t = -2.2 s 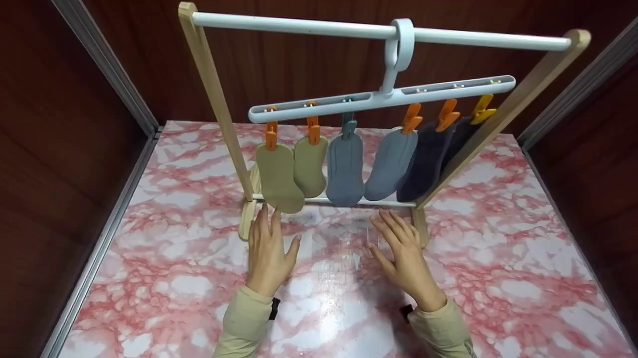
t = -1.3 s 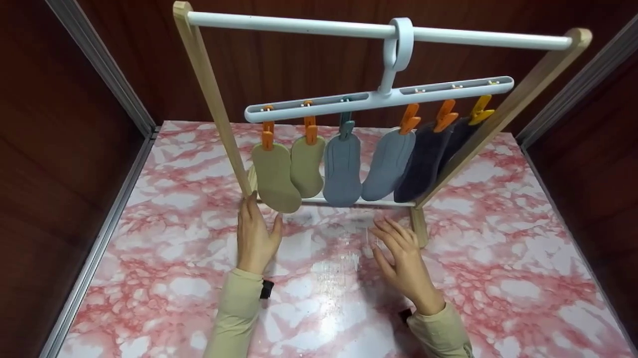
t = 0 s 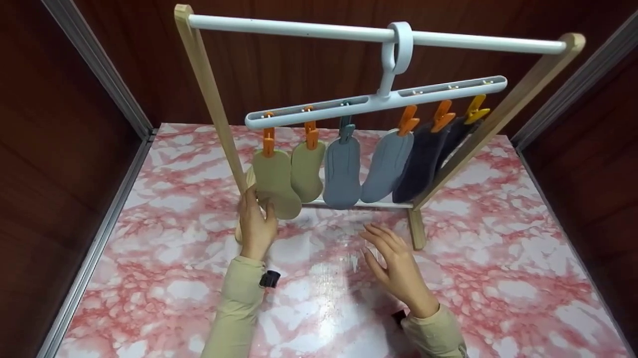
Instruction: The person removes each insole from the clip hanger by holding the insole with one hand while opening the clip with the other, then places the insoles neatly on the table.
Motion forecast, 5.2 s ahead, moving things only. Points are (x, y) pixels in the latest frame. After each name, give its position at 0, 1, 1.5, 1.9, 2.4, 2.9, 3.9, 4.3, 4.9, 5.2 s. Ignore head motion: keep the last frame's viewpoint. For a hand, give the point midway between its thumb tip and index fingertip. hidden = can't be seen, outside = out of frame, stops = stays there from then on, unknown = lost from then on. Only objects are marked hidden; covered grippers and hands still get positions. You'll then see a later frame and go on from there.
beige insole: (275, 184) (272, 185) (272, 187) (272, 190) (273, 191) (273, 191) (271, 196) (271, 196) (269, 197) (270, 201)
left hand: (271, 190) (266, 189) (265, 190) (264, 191) (264, 192) (264, 193) (263, 197) (263, 197) (261, 202) (260, 206)
right hand: (368, 240) (347, 204) (337, 197) (329, 189) (320, 173) (302, 164) (279, 142) (274, 140) stops

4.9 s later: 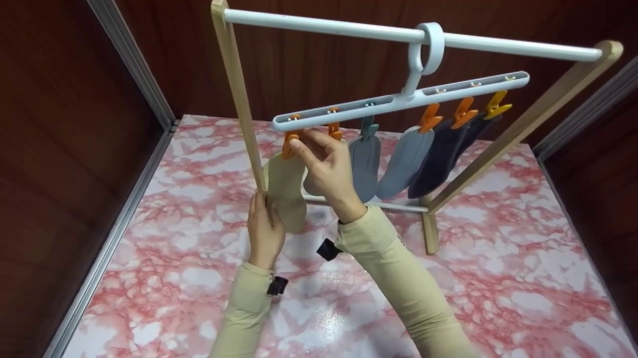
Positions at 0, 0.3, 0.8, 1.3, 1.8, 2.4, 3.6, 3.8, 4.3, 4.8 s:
beige insole: (286, 192) (288, 198) (287, 201) (284, 208) (285, 217) (289, 239) (296, 260) (296, 261) (302, 265) (302, 265)
orange clip: (289, 145) (289, 144) (288, 142) (284, 133) (279, 131) (277, 126) stops
left hand: (278, 196) (277, 201) (279, 207) (278, 213) (280, 221) (283, 235) (289, 244) (286, 248) (286, 247) (297, 212)
right hand: (297, 134) (298, 133) (298, 132) (296, 128) (292, 128) (292, 126) (291, 136) (291, 142) (298, 151) (313, 154)

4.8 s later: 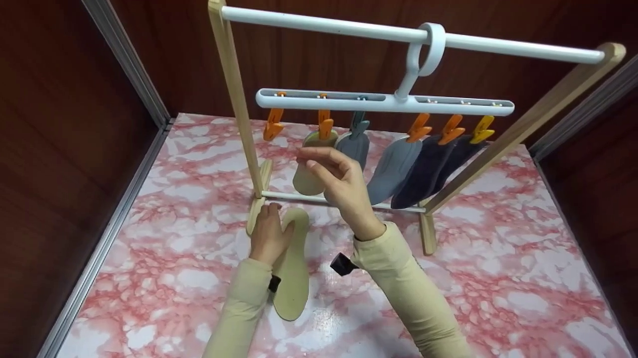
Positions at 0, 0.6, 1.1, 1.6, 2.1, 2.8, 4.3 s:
beige insole: (307, 174) (307, 174) (307, 174) (319, 165) (316, 170) (312, 178) (308, 180)
left hand: (293, 212) (303, 182) (309, 179) (307, 184) (303, 187) (298, 193) (296, 198)
right hand: (309, 155) (323, 156) (330, 154) (335, 151) (342, 145) (335, 130) (329, 119)

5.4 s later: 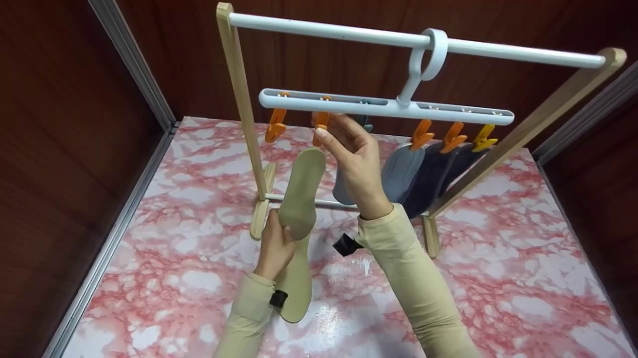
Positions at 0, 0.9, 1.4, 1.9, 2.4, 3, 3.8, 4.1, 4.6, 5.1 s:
beige insole: (301, 194) (292, 226) (293, 241) (295, 255) (294, 256) (296, 257) (303, 279) stops
blue-gray insole: (342, 183) (342, 183) (342, 183) (342, 183) (342, 183) (342, 183) (342, 183) (342, 183) (342, 183) (348, 169)
left hand: (290, 216) (283, 249) (286, 259) (288, 269) (286, 268) (284, 265) (314, 216) (320, 205) (327, 193) (338, 187)
right hand: (328, 120) (328, 122) (325, 128) (328, 131) (331, 133) (336, 141) (352, 156) (359, 157) (371, 152) (377, 148)

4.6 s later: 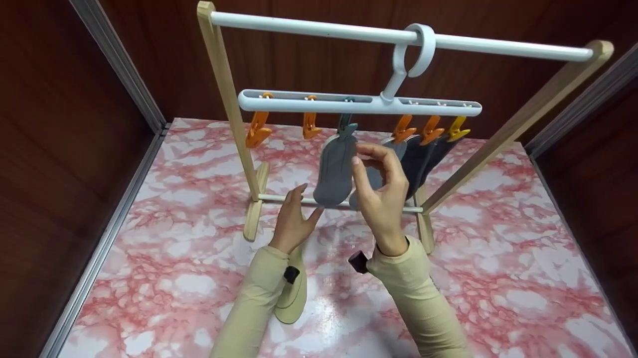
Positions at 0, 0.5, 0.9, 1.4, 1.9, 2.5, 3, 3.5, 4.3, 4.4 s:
blue-gray insole: (334, 172) (337, 169) (335, 171) (332, 175) (330, 176) (330, 179) (329, 182) (328, 186) (317, 202) (317, 205)
left hand: (320, 192) (331, 186) (327, 188) (323, 193) (319, 194) (319, 198) (319, 200) (315, 203) (309, 223) (309, 224)
right hand: (361, 151) (368, 147) (362, 140) (355, 128) (355, 121) (354, 119) (355, 115) stops

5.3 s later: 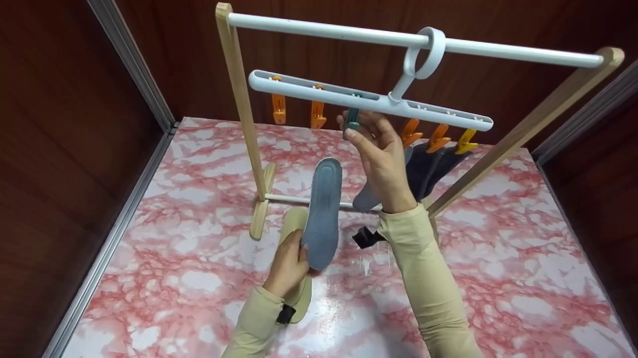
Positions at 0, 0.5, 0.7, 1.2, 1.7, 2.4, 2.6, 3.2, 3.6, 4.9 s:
blue-gray insole: (323, 214) (329, 233) (332, 243) (337, 254) (340, 263) stops
left hand: (312, 237) (319, 254) (322, 260) (330, 268) (334, 274) (331, 267) (331, 266) (332, 257) (341, 226) (362, 202)
right hand: (358, 119) (359, 123) (359, 124) (358, 130) (367, 139) (384, 145) (388, 145) (401, 149) (412, 148) (420, 150)

